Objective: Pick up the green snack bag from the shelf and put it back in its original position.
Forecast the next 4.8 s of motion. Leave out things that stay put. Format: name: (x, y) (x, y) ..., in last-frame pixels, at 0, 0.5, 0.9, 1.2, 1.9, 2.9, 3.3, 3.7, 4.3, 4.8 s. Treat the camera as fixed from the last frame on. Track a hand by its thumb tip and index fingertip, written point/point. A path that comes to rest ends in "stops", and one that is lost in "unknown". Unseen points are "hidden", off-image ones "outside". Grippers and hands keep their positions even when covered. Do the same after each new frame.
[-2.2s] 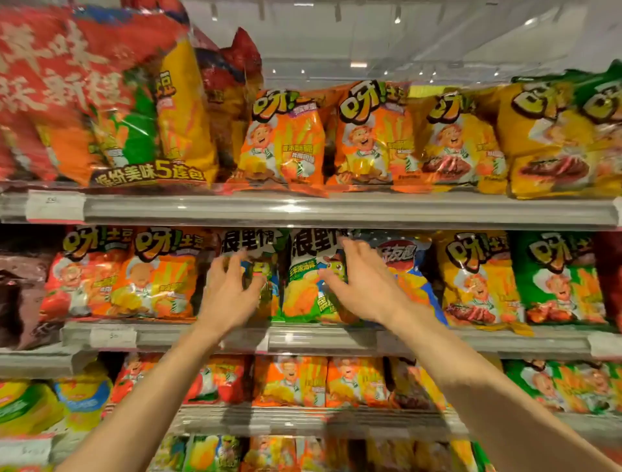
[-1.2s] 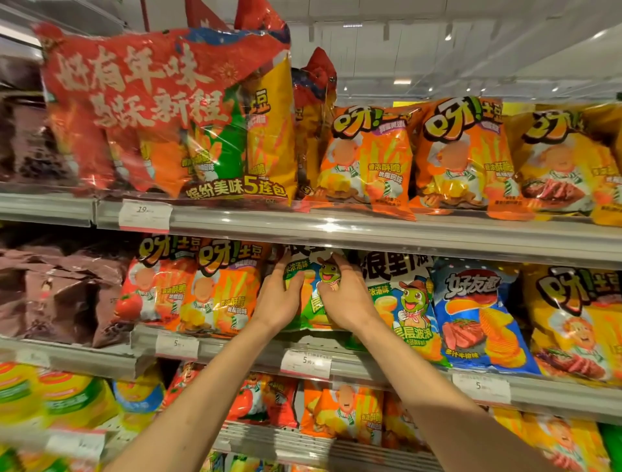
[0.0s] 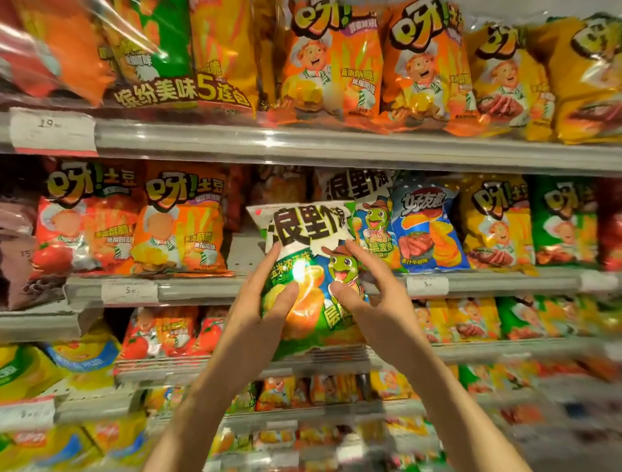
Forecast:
green and white corn snack bag: (309, 277) (492, 335) outside outside outside outside outside outside outside outside
left hand: (297, 283)/(283, 244) (497, 352)/(464, 293) outside outside outside outside outside outside outside outside
right hand: (336, 284)/(345, 240) (518, 356)/(536, 304) outside outside outside outside outside outside outside outside

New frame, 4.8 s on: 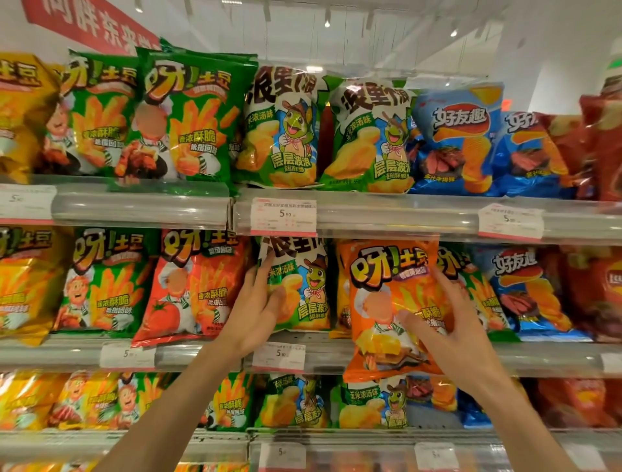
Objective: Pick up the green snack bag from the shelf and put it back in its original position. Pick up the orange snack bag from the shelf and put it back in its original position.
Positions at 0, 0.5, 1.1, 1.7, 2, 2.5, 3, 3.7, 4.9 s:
orange potato stick bag: (394, 308) (387, 309) (384, 323) (203, 397) outside outside outside outside outside
left hand: (280, 286)/(274, 250) (283, 292)/(274, 256) (374, 337)/(343, 280) (176, 422)/(139, 353) outside outside outside outside outside
right hand: (402, 315)/(431, 262) (399, 317)/(431, 267) (397, 341)/(431, 286) (211, 426)/(267, 336) outside outside outside outside outside

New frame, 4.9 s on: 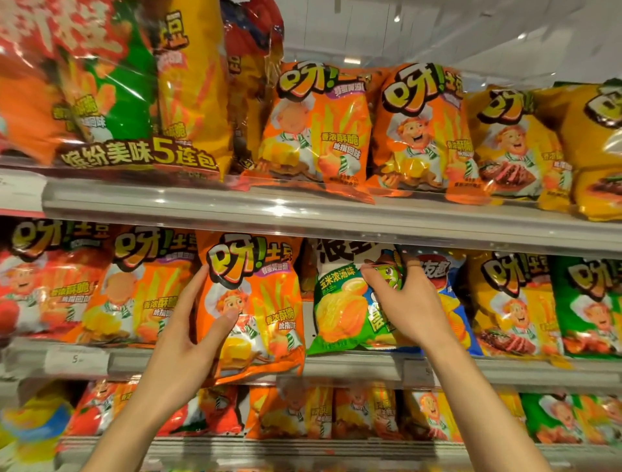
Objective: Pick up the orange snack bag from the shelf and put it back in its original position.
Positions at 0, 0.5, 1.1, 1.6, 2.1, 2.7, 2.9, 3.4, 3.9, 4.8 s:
orange potato stick bag: (253, 305) (307, 291) (332, 295) (319, 293) stops
green and white corn snack bag: (358, 295) (426, 319) (433, 326) (391, 352) (419, 382) outside outside outside outside outside
left hand: (238, 311)/(212, 258) (302, 287)/(277, 251) (329, 295)/(300, 259) (398, 368)/(370, 300) (420, 397)/(380, 315) outside outside outside outside outside
right hand: (365, 263)/(393, 263) (452, 295)/(472, 276) (463, 312)/(483, 291) (423, 343)/(432, 318) (453, 374)/(450, 359) outside outside outside outside outside

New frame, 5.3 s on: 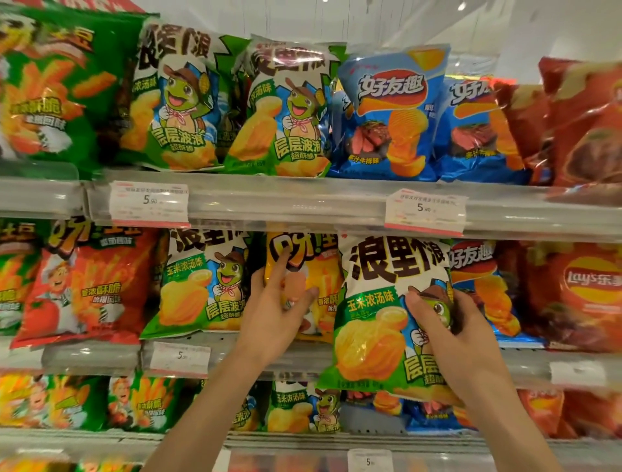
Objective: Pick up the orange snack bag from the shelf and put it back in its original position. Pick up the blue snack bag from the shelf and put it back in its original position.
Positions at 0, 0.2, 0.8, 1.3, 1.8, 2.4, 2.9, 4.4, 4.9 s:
green and white corn snack bag: (391, 316) (397, 317) (365, 304) (306, 277) (306, 283) (319, 281) (319, 281) hidden hidden
yellow potato stick bag: (305, 282) (310, 281) (228, 304) (170, 313) (183, 312) (226, 322) (68, 398) outside outside
left hand: (316, 289)/(288, 245) (319, 281)/(292, 238) (224, 328)/(198, 262) (156, 346)/(133, 270) (170, 340)/(144, 270) (226, 353)/(191, 285) (8, 426)/outside outside outside
right hand: (410, 294)/(420, 289) (418, 293)/(433, 290) (373, 284)/(386, 281) (308, 255)/(345, 242) (305, 267)/(344, 245) (250, 327)/(270, 291) (92, 390)/(122, 346) outside outside

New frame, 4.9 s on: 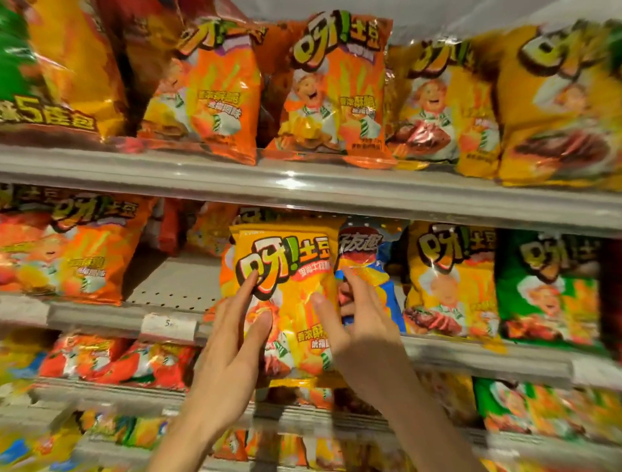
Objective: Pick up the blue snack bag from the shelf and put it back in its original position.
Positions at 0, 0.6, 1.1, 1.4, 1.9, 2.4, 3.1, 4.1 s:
yellow potato stick bag: (289, 300) (274, 292) (265, 294) (261, 298) (326, 272) (350, 266) (337, 256) (337, 256)
blue chip bag: (369, 272) (353, 271) (343, 264) (362, 282) (444, 305) (469, 315) (390, 334) outside
left hand: (269, 314)/(256, 268) (246, 305)/(233, 259) (238, 304)/(222, 262) (236, 305)/(222, 262) (312, 271)/(299, 231) (346, 267)/(334, 240) (373, 337)/(351, 282) outside
right hand: (315, 298)/(335, 267) (329, 276)/(381, 244) (335, 255)/(373, 230) (354, 273)/(392, 228) (447, 306)/(504, 253) (474, 317)/(528, 264) (402, 340)/(434, 282) outside

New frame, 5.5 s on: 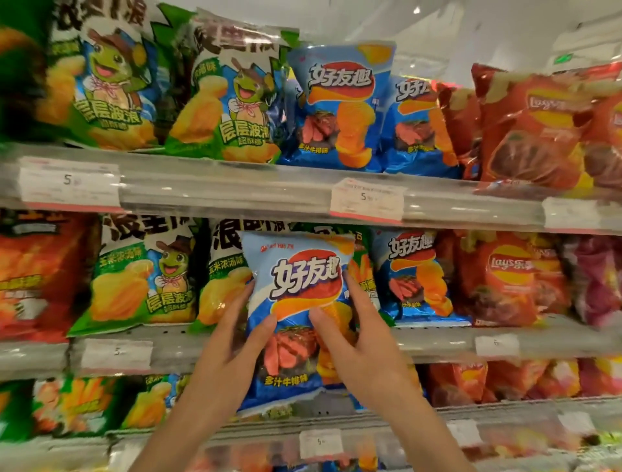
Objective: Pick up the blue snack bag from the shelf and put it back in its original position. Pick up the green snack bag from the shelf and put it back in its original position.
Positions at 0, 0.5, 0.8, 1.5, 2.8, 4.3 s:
blue chip bag: (296, 319) (285, 313) (280, 314) (333, 293) (358, 274) hidden
green potato stick bag: (362, 268) (341, 273) (346, 269) (417, 283) (439, 295) outside
left hand: (270, 318)/(257, 274) (255, 313)/(236, 272) (248, 313)/(231, 273) (311, 288)/(292, 247) (407, 301)/(390, 257) unknown
right hand: (317, 311)/(343, 262) (345, 269)/(367, 262) (343, 263)/(366, 259) (437, 271)/(460, 260) (469, 293)/(480, 284) outside

